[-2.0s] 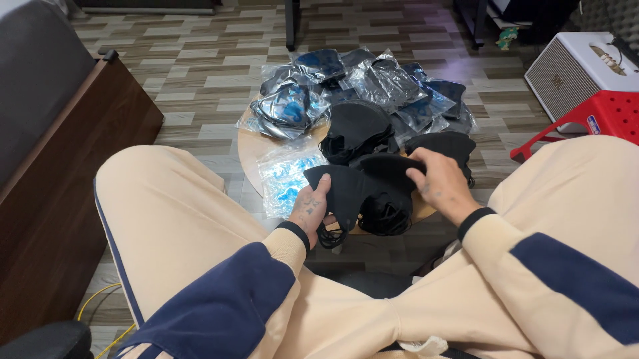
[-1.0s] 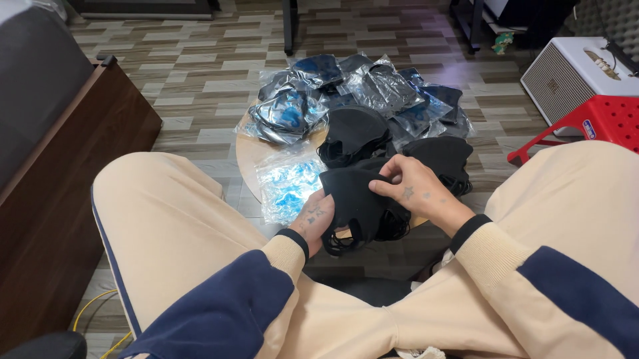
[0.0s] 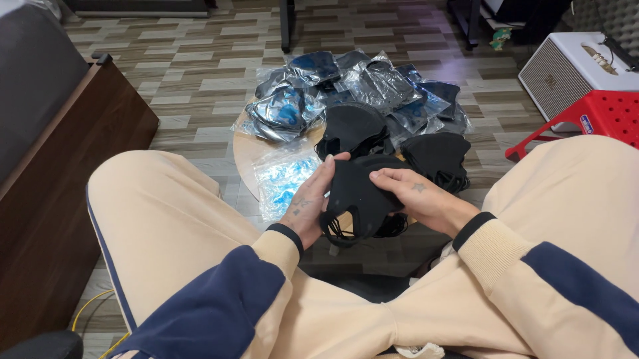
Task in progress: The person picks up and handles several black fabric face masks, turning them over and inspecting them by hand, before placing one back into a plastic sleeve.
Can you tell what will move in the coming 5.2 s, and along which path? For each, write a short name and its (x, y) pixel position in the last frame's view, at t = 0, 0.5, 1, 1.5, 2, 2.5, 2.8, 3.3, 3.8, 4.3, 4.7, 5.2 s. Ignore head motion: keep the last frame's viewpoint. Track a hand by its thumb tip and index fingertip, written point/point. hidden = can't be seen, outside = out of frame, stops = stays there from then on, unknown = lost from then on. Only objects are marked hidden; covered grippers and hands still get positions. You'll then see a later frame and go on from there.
stack of black face masks: (357, 194) (341, 193) (336, 191) (336, 190) (330, 187) (348, 194) (356, 194) (359, 193) (363, 191) (361, 189) (339, 189) (340, 190)
black fabric face mask: hidden hidden (381, 178) (381, 178) (390, 178) (357, 187) (359, 189) (360, 191) hidden hidden hidden hidden
left hand: (332, 152)/(350, 150) (341, 175)/(342, 186) (326, 179)/(328, 186) (324, 181)/(328, 187) (319, 174)/(320, 185) (346, 173)/(348, 182) (347, 160)/(356, 178) (343, 164)/(349, 183) (330, 152)/(347, 148) (358, 172)/(362, 182) (330, 175)/(331, 184) (329, 178)/(329, 186)
right hand: (373, 174)/(361, 185) (381, 166)/(381, 166) (392, 193)/(400, 167) (399, 181)/(407, 169) (421, 159)/(419, 157) (382, 179)/(384, 176) (381, 177)/(384, 177) (379, 176)/(383, 173) (378, 170)/(367, 183) (374, 169)/(371, 180) (391, 189)/(397, 168) (394, 188)/(404, 165)

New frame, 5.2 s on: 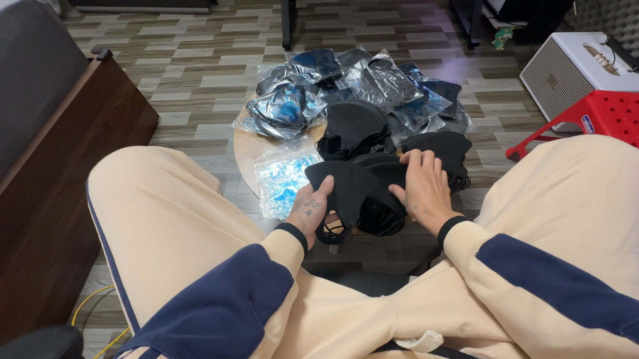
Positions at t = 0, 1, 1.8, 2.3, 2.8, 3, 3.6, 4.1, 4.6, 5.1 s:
stack of black face masks: (340, 188) (334, 185) (358, 193) (362, 188) (348, 190) (331, 187) stops
black fabric face mask: (382, 175) (369, 191) (360, 190) hidden hidden hidden hidden hidden hidden hidden
left hand: (330, 176)/(329, 185) (333, 168)/(327, 179) (344, 161)/(351, 179) (329, 150)/(349, 147) (345, 171)/(346, 184) (321, 174)/(322, 184) (325, 174)/(326, 183) (323, 174)/(327, 183) (325, 174)/(328, 183) (321, 172)/(320, 181)
right hand: (394, 188)/(405, 164) (396, 174)/(387, 169) (378, 171)/(383, 168) (380, 166)/(368, 175) (374, 163)/(374, 170) (385, 172)/(387, 164) (389, 183)/(402, 156) (395, 171)/(404, 157) (389, 190)/(399, 174) (400, 164)/(403, 158)

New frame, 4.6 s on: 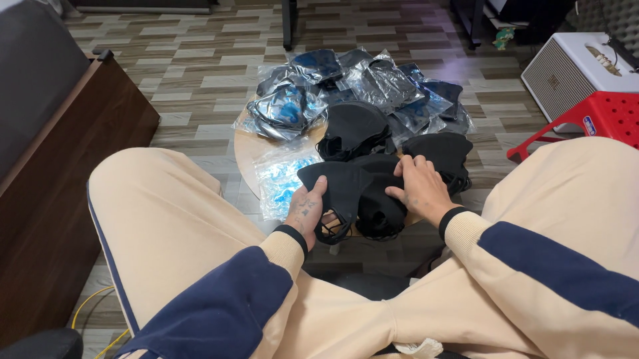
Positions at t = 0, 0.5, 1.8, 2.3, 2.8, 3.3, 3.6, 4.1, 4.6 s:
stack of black face masks: (334, 189) (331, 188) (360, 192) (363, 190) (338, 192) (335, 188) (333, 188) (334, 186) (354, 194)
black fabric face mask: (379, 177) (383, 178) (362, 189) hidden hidden hidden hidden hidden hidden
black fabric face mask: hidden hidden hidden hidden hidden (380, 176) (380, 176) (377, 191) (362, 188)
left hand: (325, 176)/(328, 185) (321, 174)/(320, 183) (347, 162)/(354, 178) (327, 151)/(349, 153) (329, 180)/(329, 187) (319, 183)/(317, 189) (321, 178)/(315, 185) (334, 169)/(327, 178) (352, 162)/(357, 178)
right hand: (390, 191)/(399, 176) (400, 165)/(403, 159) (376, 170)/(379, 169) (379, 167)/(368, 183) (389, 170)/(392, 167) (391, 189)/(401, 170) (402, 174)/(403, 167) (396, 175)/(392, 179) (380, 177)/(387, 174)

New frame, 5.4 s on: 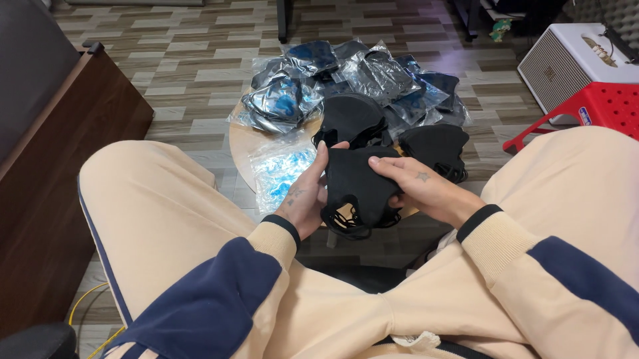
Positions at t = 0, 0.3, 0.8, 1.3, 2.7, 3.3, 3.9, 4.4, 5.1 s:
stack of black face masks: (357, 183) (358, 183) (331, 183) (328, 182) (324, 178) (350, 187) (359, 185) (365, 183) (377, 172)
black fabric face mask: hidden hidden hidden (373, 171) (403, 174) (357, 181) (360, 182) hidden hidden
clear plastic sleeve: (282, 174) (282, 174) (282, 174) (282, 174) (282, 174) (282, 174) (282, 174) (282, 174) (297, 175)
left hand: (321, 141)/(348, 144) (325, 141)/(353, 148) (321, 172)/(321, 183) (321, 170)/(319, 180) (313, 168)/(306, 177) (355, 162)/(350, 170) (341, 149)/(347, 159) (335, 151)/(347, 149) (294, 173)/(276, 174)
right hand: (370, 161)/(361, 181) (366, 158)/(364, 183) (381, 165)/(384, 166) (383, 192)/(394, 169) (417, 154)/(414, 155) (377, 170)/(382, 167) (375, 165)/(374, 173) (373, 161)/(372, 172) (381, 167)/(386, 161)

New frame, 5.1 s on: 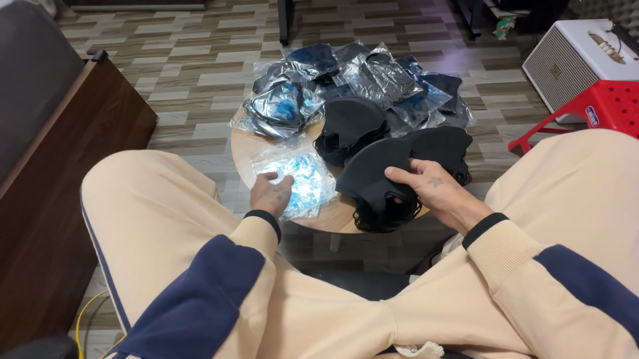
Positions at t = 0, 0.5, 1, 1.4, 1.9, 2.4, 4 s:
stack of black face masks: (376, 177) (377, 175) (376, 176) (373, 179) (366, 176) (379, 137) (356, 151)
clear plastic sleeve: (296, 182) (296, 180) (293, 181) (289, 186) (288, 181) (321, 201) (352, 156)
left hand: (294, 179)/(277, 179) (278, 188)/(258, 188) (278, 183)/(266, 189) (292, 169)/(279, 168) (297, 153)/(290, 158) (342, 179)/(334, 175) (354, 143)/(347, 140)
right hand: (380, 172)/(385, 165) (383, 173)/(388, 164) (382, 173)/(385, 164) (377, 176)/(380, 166) (371, 177)/(370, 165) (384, 143)/(380, 131) (358, 147)/(363, 154)

